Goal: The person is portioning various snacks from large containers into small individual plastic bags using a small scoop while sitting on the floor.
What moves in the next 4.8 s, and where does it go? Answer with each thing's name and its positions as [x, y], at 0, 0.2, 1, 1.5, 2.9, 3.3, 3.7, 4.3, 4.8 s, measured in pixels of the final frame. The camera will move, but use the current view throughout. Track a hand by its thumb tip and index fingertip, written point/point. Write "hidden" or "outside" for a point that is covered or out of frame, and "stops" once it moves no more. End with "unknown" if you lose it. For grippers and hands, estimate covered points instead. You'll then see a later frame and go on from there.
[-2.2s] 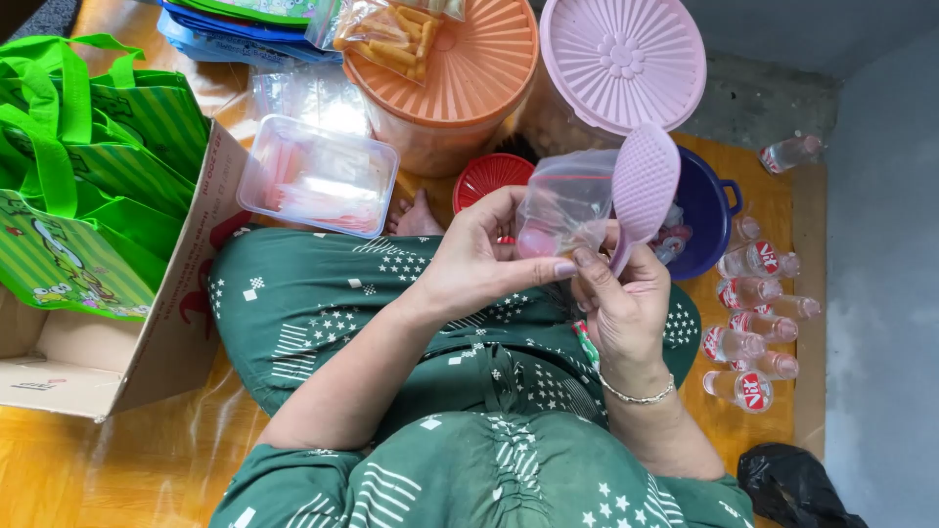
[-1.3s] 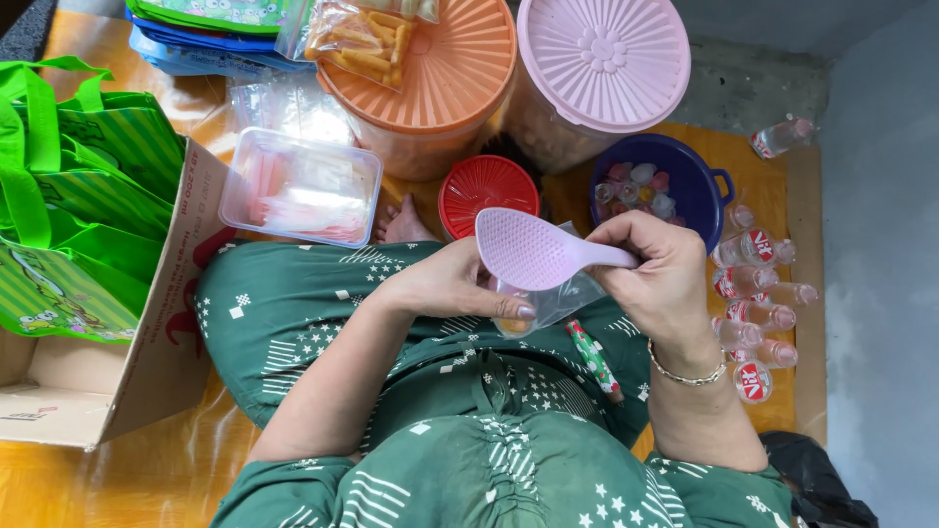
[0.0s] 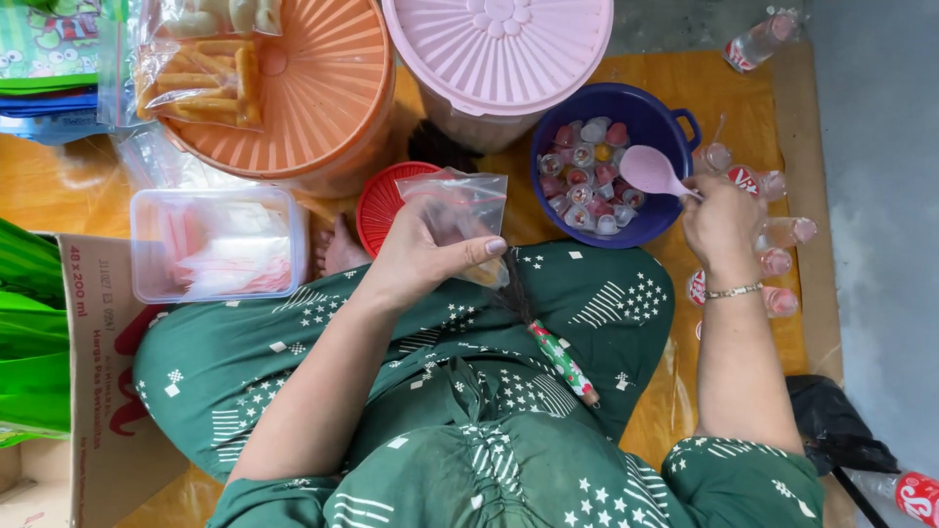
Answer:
pink plastic rice scoop: [654, 173] [633, 170] [654, 175] [661, 188] [622, 180] [636, 193] [566, 255] [439, 273] [448, 264]
small clear zip bag: [462, 223] [453, 223] [508, 254] [539, 350] [456, 255] [468, 268] [420, 328] [352, 360] [367, 349]
white mini jelly cup: hidden hidden hidden hidden [597, 175] [614, 192] [549, 263] [424, 287] [434, 276]
left hand: [507, 246]/[497, 264] [504, 250]/[493, 255] [514, 317]/[494, 234] [517, 365]/[494, 285] [471, 264]/[471, 253] [480, 290]/[444, 295] [444, 355]/[419, 343] [371, 386]/[377, 361] [379, 370]/[386, 351]
right hand: [686, 196]/[682, 183] [677, 188]/[660, 182] [693, 199]/[688, 184] [701, 218]/[696, 195] [667, 191]/[662, 179] [688, 199]/[675, 185] [643, 227]/[610, 224] [494, 239]/[471, 235] [500, 232]/[480, 230]

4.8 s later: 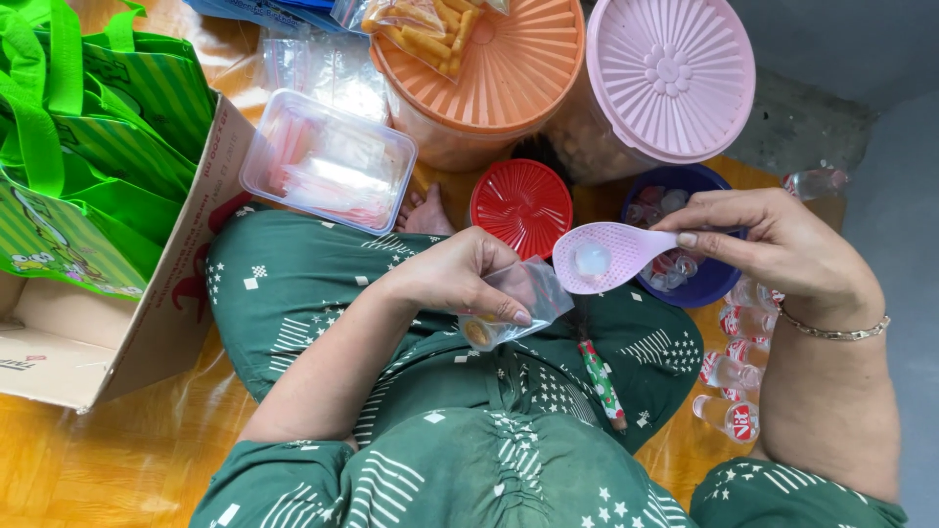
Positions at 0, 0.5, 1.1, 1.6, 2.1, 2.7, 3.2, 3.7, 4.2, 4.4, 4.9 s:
pink plastic rice scoop: [610, 255] [602, 260] [586, 267] [684, 173] [568, 217] [619, 201] [619, 194] [586, 218] [538, 264] [642, 264] [699, 252]
small clear zip bag: [514, 302] [517, 304] [525, 303] [550, 246] [566, 283] [591, 277] [583, 266] [568, 282] [521, 297] [530, 266] [554, 265]
white mini jelly cup: [591, 261] [582, 267] [549, 283] [564, 225] hidden hidden [583, 259] [576, 274] [532, 275] [517, 276] [541, 278]
left hand: [525, 324]/[527, 311] [524, 339]/[508, 302] [550, 314]/[544, 309] [562, 245]/[590, 216] [603, 264]/[540, 287] [606, 281]/[608, 228] [587, 274]/[594, 262] [572, 294]/[592, 256] [529, 301]/[539, 269] [530, 295]/[535, 264] [547, 294]/[556, 260]
right hand: [682, 242]/[654, 237] [677, 249]/[648, 241] [653, 263]/[636, 250] [769, 236]/[773, 220] [597, 255]/[609, 228] [640, 241]/[654, 234] [629, 235]/[638, 224] [615, 247]/[624, 241] [562, 286]/[571, 270] [664, 302]/[665, 269] [717, 276]/[718, 271]

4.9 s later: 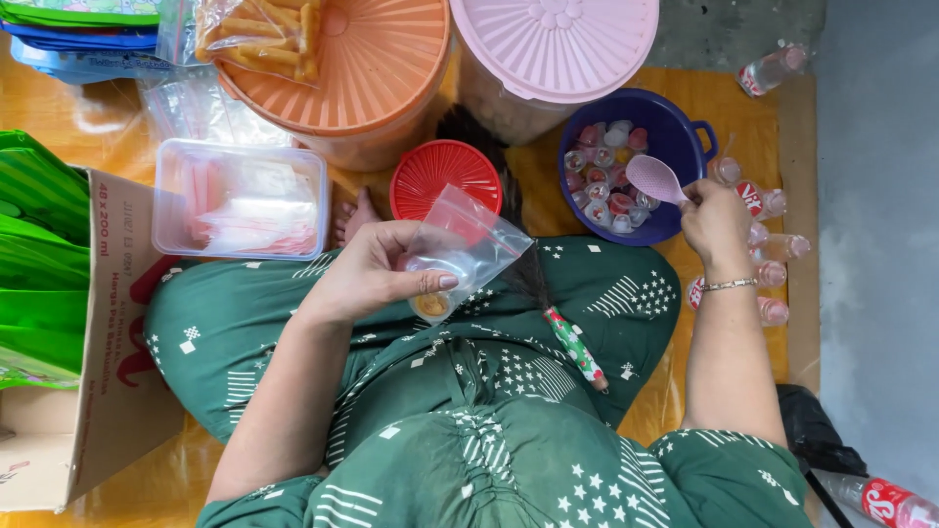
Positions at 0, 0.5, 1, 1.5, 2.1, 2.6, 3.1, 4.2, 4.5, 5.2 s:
pink plastic rice scoop: [657, 180] [671, 183] [675, 173] [641, 186] [654, 169] [630, 191] [624, 192] [625, 195] [624, 194] [638, 188]
small clear zip bag: [462, 252] [458, 231] [449, 233] [449, 237] [459, 241] [470, 245] [486, 239] [523, 303] [520, 285] [486, 257]
white mini jelly cup: [452, 270] [450, 250] [446, 251] [445, 253] [453, 257] [462, 262] [480, 259] [518, 309] [512, 307] [489, 273]
red mini jelly cup: hidden hidden hidden hidden hidden hidden [615, 199] [614, 197] [615, 197] [618, 179]
left hand: [460, 286]/[465, 246] [451, 260]/[451, 219] [448, 259]/[446, 224] [446, 260]/[444, 228] [458, 265]/[458, 233] [468, 268]/[472, 238] [474, 280]/[487, 231] [502, 360]/[508, 274] [487, 361]/[500, 260] [473, 316]/[479, 226]
right hand: [681, 202]/[682, 196] [698, 195]/[690, 192] [704, 180]/[699, 180] [672, 181]/[671, 184] [680, 179]/[679, 173] [655, 195]/[651, 190] [649, 199]/[647, 193] [647, 206]/[645, 200] [649, 205]/[645, 200] [664, 205]/[662, 193]

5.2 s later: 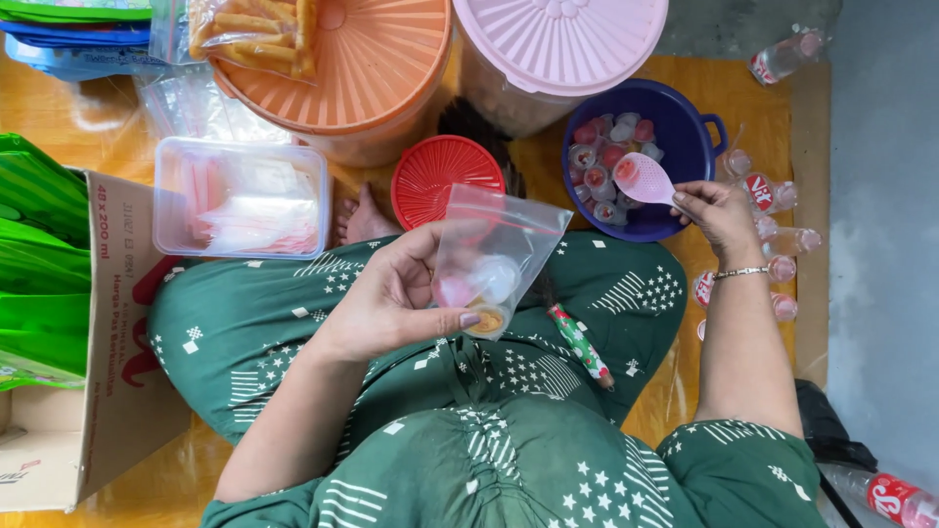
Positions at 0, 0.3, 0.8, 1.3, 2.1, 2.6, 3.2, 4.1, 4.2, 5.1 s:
pink plastic rice scoop: [647, 180] [645, 188] [657, 165] [619, 184] [669, 158] [635, 155] [640, 159] [617, 249] [605, 256] [550, 287]
small clear zip bag: [493, 261] [479, 276] [480, 275] [477, 278] [495, 283] [497, 279] [500, 276] [505, 316] [502, 316] [505, 339]
white mini jelly cup: [496, 277] [480, 292] [482, 290] [479, 291] [487, 297] [491, 298] [492, 296] hidden hidden hidden
red mini jelly cup: [627, 172] [651, 193] hidden hidden hidden hidden hidden hidden hidden hidden
red mini jelly cup: hidden hidden hidden hidden hidden hidden [630, 154] [620, 251] [605, 262] [533, 287]
left hand: [480, 322]/[486, 229] [468, 266]/[481, 263] [473, 268]/[488, 256] [477, 265]/[484, 265] [479, 246]/[486, 279] [480, 254]/[488, 287] [481, 259]/[496, 276] [521, 316]/[503, 305] [520, 317]/[499, 305] [521, 341]/[539, 298]
right hand: [673, 198]/[672, 185] [676, 203]/[675, 191] [681, 181]/[679, 175] [646, 198]/[643, 189] [694, 175]/[694, 169] [656, 162]/[653, 164] [665, 179]/[663, 172] [671, 248]/[654, 232] [658, 251]/[639, 238] [585, 265]/[583, 260]

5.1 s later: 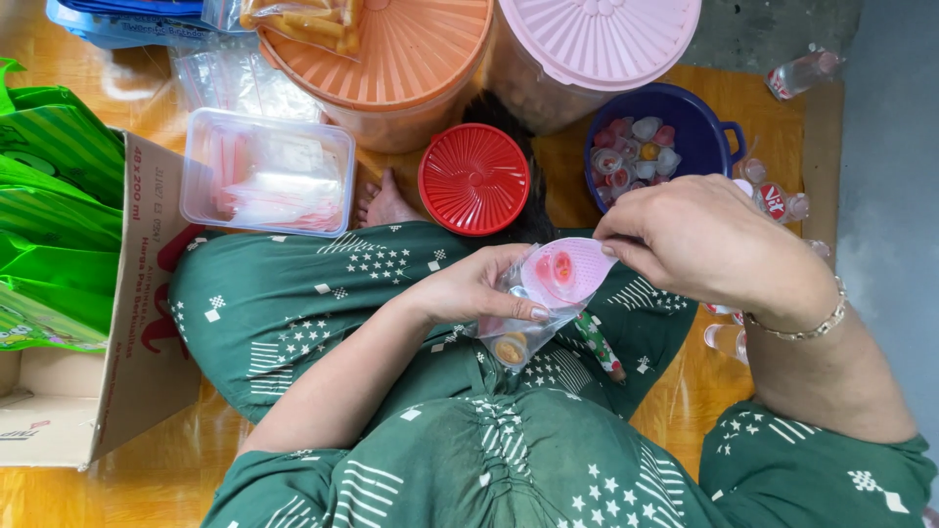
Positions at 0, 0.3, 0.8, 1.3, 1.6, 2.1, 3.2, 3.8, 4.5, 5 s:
pink plastic rice scoop: [572, 270] [589, 261] [581, 273] [597, 253] [550, 252] [542, 261] [656, 221] [627, 242] [632, 249] [614, 261]
small clear zip bag: [525, 318] [529, 312] [531, 312] [532, 285] [522, 281] [535, 302] [555, 280] [546, 282] [534, 288] [530, 294]
red mini jelly cup: [556, 268] [555, 264] [550, 284] [539, 251] hidden hidden [534, 282] [530, 285] [514, 310] [507, 297]
left hand: [542, 320]/[560, 280] [537, 319]/[567, 258] [549, 278]/[563, 269] [532, 244]/[550, 229] [531, 227]/[548, 205] [537, 247]/[542, 217] [583, 321]/[581, 249] [548, 281]/[555, 264] [519, 331]/[549, 292] [540, 309]/[547, 279]
right hand: [610, 248]/[607, 245] [624, 247]/[664, 266] [645, 265]/[643, 298] [568, 295]/[582, 235] [556, 266]/[559, 250] [565, 264]/[560, 260] [596, 241]/[627, 238] [578, 250]/[615, 251] [565, 263]/[607, 261] [555, 268]/[596, 266]

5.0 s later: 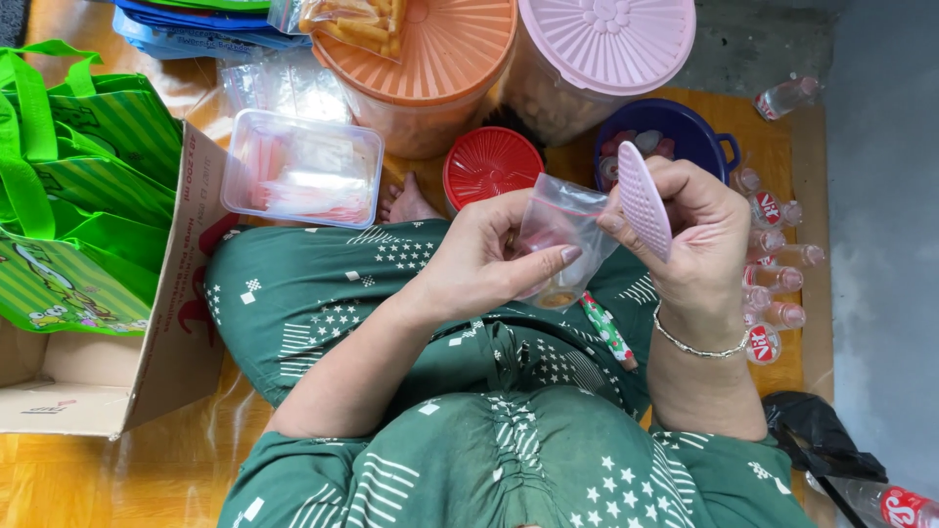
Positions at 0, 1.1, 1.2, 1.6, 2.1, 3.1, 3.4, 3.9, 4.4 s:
pink plastic rice scoop: [643, 202] [620, 218] [607, 211] [607, 211] [630, 218] [685, 210] [633, 192] [618, 261] [554, 273]
small clear zip bag: [565, 241] [551, 248] [550, 240] [540, 243] [546, 250] [572, 245] [574, 250] [553, 268] [507, 277]
white mini jelly cup: hidden [567, 256] [564, 248] [564, 251] [563, 256] [590, 256] hidden hidden hidden
red mini jelly cup: [543, 246] [533, 261] [532, 255] [532, 259] [532, 264] [554, 255] [549, 262] [541, 274] hidden
left hand: [574, 255]/[579, 229] [556, 232]/[560, 225] [555, 227]/[558, 223] [571, 250]/[567, 227] [554, 238]/[559, 230] [550, 233]/[550, 225] [558, 244]/[558, 250] [548, 254]/[552, 251] [538, 261]/[533, 262]
right hand: [588, 213]/[626, 210] [582, 227]/[591, 239] [575, 227]/[581, 229] [569, 230]/[579, 231] [579, 230]/[586, 234] [615, 208]/[618, 220] [603, 265]/[611, 202] [568, 266]/[586, 270] [536, 275]/[545, 267]

